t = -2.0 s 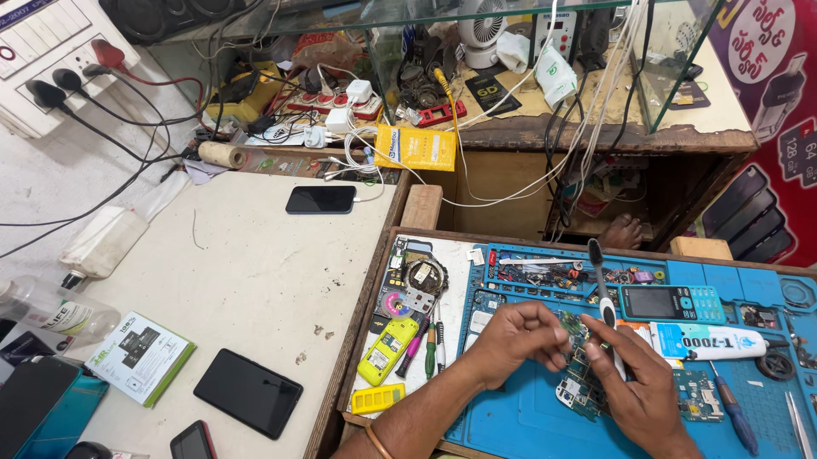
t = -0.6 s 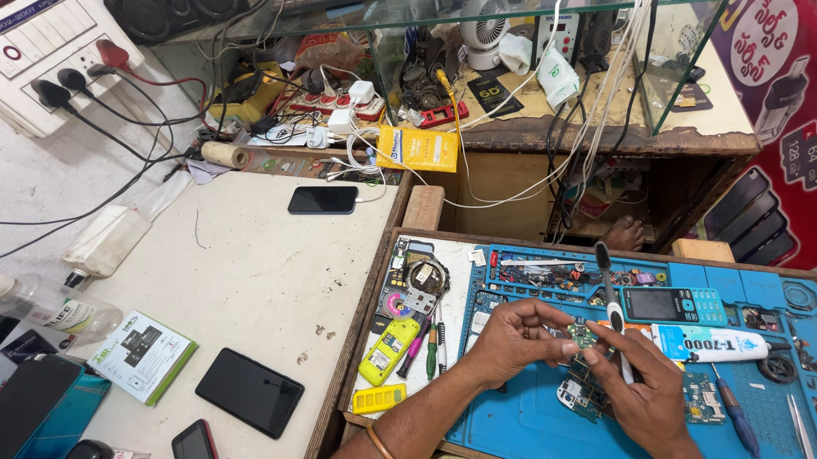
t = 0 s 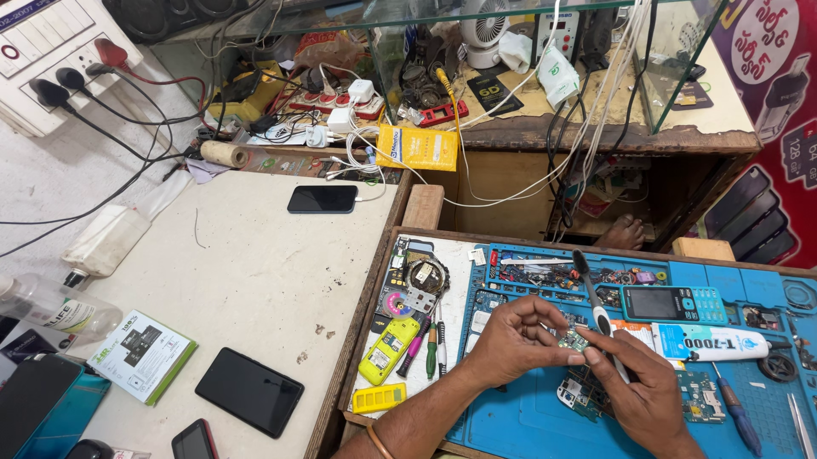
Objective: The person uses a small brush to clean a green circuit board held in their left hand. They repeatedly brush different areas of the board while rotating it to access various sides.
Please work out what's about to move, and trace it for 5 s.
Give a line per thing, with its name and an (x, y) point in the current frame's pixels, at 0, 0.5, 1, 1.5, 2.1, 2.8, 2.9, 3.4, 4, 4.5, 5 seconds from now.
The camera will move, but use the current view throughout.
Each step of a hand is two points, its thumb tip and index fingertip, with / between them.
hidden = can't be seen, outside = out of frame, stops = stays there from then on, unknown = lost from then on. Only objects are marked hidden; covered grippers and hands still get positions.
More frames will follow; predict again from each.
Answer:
left hand: (567, 357)/(557, 331) (572, 359)/(566, 335) (577, 369)/(574, 338) (578, 371)/(580, 331) (578, 368)/(565, 335) (577, 373)/(573, 341) (580, 379)/(576, 345) (579, 367)/(578, 335) stops
right hand: (587, 354)/(582, 330) (591, 356)/(589, 344) (597, 353)/(591, 350) (596, 354)/(587, 350) (595, 353)/(588, 352) (590, 359)/(584, 353) (587, 366)/(588, 351) (589, 356)/(586, 349) (596, 352)/(586, 345) (593, 352)/(589, 341) (579, 362)/(581, 343)

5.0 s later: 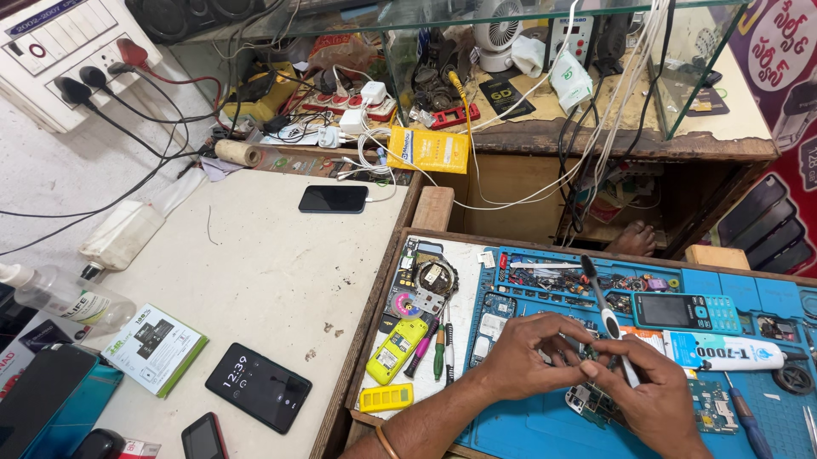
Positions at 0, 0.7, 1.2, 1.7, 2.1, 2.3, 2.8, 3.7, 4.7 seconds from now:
left hand: (588, 372)/(588, 342) (592, 380)/(594, 346) (590, 378)/(594, 342) (590, 383)/(595, 344) (590, 382)/(600, 345) (589, 382)/(600, 346) (594, 386)/(601, 354) stops
right hand: (589, 368)/(590, 349) (609, 353)/(585, 356) (610, 357)/(595, 359) (617, 364)/(597, 358) (617, 363)/(600, 363) (614, 366)/(598, 366) (610, 366)/(601, 363) (608, 362)/(593, 358) (608, 368)/(594, 355)

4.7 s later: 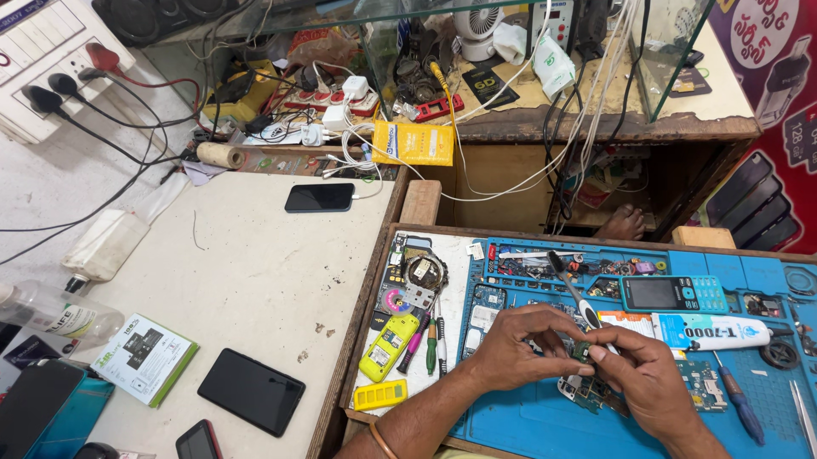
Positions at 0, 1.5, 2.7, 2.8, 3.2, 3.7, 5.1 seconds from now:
small green circuit board: (581, 351) (579, 347) (584, 333) (584, 336) (583, 327) (578, 329) (579, 334)
left hand: (580, 370)/(581, 338) (576, 366)/(582, 331) (575, 347)/(568, 342) (576, 349)/(568, 348) (572, 338)/(566, 336) (568, 338)/(561, 336) (575, 360)/(576, 322)

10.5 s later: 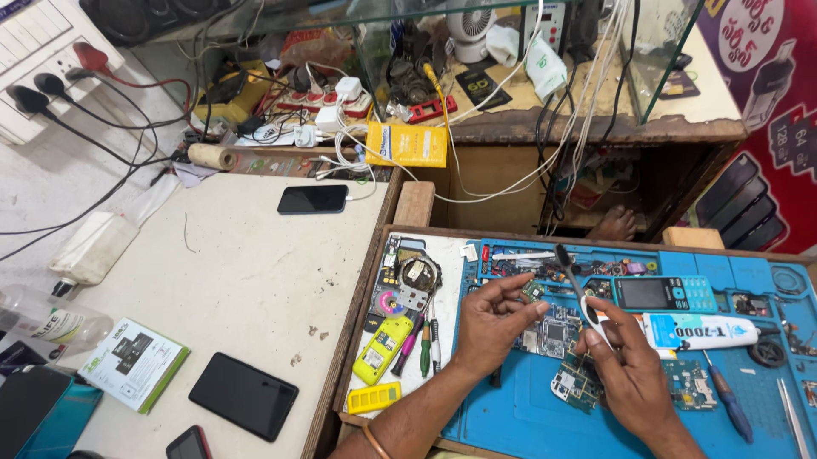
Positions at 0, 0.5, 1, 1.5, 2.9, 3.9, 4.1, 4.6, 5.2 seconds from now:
small green circuit board: (532, 291) (577, 329) (573, 325) (577, 330) stops
left hand: (541, 309)/(533, 277) (564, 337)/(581, 309) (559, 328)/(571, 311) (566, 333)/(588, 312) (570, 335)/(578, 339) (568, 328)/(577, 332) (564, 321)/(579, 332) (568, 327)/(572, 334) (568, 328)/(570, 334)
right hand: (592, 336)/(589, 300) (585, 338)/(585, 312) (584, 342)/(583, 320) (575, 353)/(584, 336) (569, 354)/(580, 313) stops

